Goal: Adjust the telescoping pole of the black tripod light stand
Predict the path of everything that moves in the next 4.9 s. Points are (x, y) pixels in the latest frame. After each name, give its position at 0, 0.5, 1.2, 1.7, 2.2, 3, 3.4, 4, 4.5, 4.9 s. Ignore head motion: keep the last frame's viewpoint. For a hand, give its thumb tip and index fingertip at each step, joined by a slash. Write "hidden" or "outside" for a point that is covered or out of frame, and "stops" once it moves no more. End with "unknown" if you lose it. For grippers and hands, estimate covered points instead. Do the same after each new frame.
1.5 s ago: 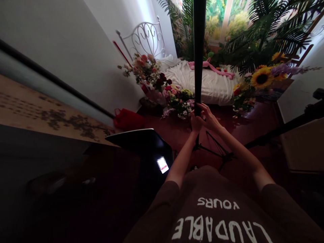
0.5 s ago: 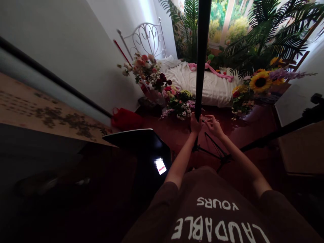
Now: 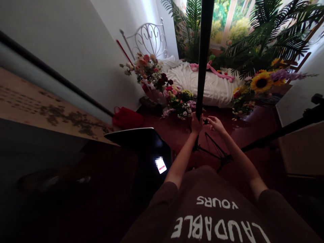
black tripod light stand: (200, 91) (212, 90) (246, 87) stops
black tripod light stand with cord: (285, 131) (285, 131) (307, 121) (307, 121) (307, 122) (304, 121) (303, 122) (309, 121) (300, 126) (298, 127)
right hand: (208, 119)/(208, 118) (245, 145)/(243, 144) (277, 147)/(274, 149) (272, 143)/(272, 146) (271, 147)/(273, 144) (256, 159)/(253, 154) (290, 141)/(310, 138) (282, 125)/(292, 113) (264, 133)/(275, 122) (271, 153)/(275, 145)

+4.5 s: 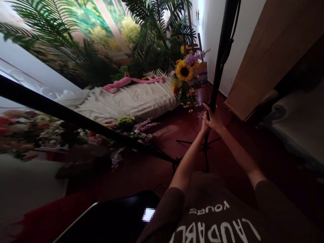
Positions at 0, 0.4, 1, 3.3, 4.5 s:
black tripod light stand: (104, 132) (104, 132) (104, 132) (91, 138) (99, 133)
black tripod light stand with cord: (214, 98) (214, 99) (214, 100) (213, 105) (213, 105)
left hand: (213, 115)/(210, 111) (214, 117)/(212, 115) (215, 116)/(212, 116) (139, 144)/(140, 143) (138, 144)/(139, 142)
right hand: (203, 115)/(202, 103) (217, 126)/(215, 118) (217, 126)/(216, 122) unknown

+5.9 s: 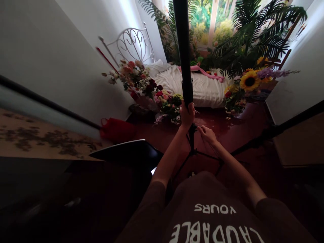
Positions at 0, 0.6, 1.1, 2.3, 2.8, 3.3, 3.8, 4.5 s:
black tripod light stand with cord: (276, 131) (276, 131) (276, 131) (294, 115) (289, 118) (289, 119) (292, 117) (287, 120)
left hand: (190, 102)/(191, 102) (189, 103)/(192, 105) (193, 114)/(191, 111) (266, 143)/(261, 135) (264, 141)/(262, 136) stops
right hand: (198, 128)/(198, 132) (200, 123)/(201, 133) (202, 124)/(201, 134) (270, 143)/(264, 147) (265, 146)/(266, 146) (270, 146)/(268, 143) (267, 137)/(268, 135) (303, 130)/(297, 126)

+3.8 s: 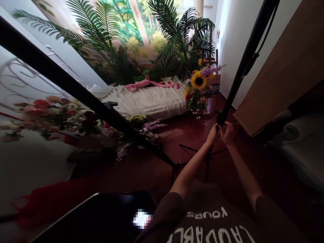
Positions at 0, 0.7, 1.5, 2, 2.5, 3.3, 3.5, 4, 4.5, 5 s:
black tripod light stand: (116, 120) (116, 120) (116, 120) (116, 120) (116, 120) (116, 120) (116, 120) (127, 125) stops
black tripod light stand with cord: (229, 103) (228, 105) (226, 110) (225, 109) (225, 110) (227, 113) stops
right hand: (220, 125)/(222, 123) (236, 111)/(234, 109) (226, 136)/(227, 130) (226, 133)/(226, 134) (224, 130)/(227, 135) (214, 136)/(207, 137) (195, 138)/(188, 140) (165, 142)/(162, 147) (162, 144)/(162, 146) (163, 144)/(157, 146)

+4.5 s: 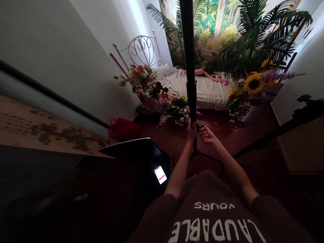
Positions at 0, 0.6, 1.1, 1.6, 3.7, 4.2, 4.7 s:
right hand: (202, 127)/(203, 128) (202, 128)/(199, 127) (201, 126)/(198, 127) (198, 127)/(198, 117) (188, 118)/(194, 107) (201, 131)/(198, 126) (201, 126)/(200, 126)

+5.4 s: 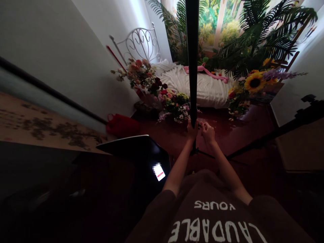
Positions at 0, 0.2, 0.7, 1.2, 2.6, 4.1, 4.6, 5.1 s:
black tripod light stand with cord: (281, 130) (281, 130) (281, 130) (281, 130) (285, 123) (285, 123) (283, 124) (291, 122)
left hand: (197, 120)/(194, 120) (197, 120)/(195, 121) (194, 128)/(192, 124) (206, 141)/(202, 136) (267, 141)/(267, 137) stops
right hand: (200, 122)/(200, 127) (201, 122)/(200, 128) (207, 130)/(204, 136) (253, 152)/(247, 154) (271, 144)/(265, 148) (272, 148)/(270, 149) (300, 132)/(314, 123) (293, 120)/outside

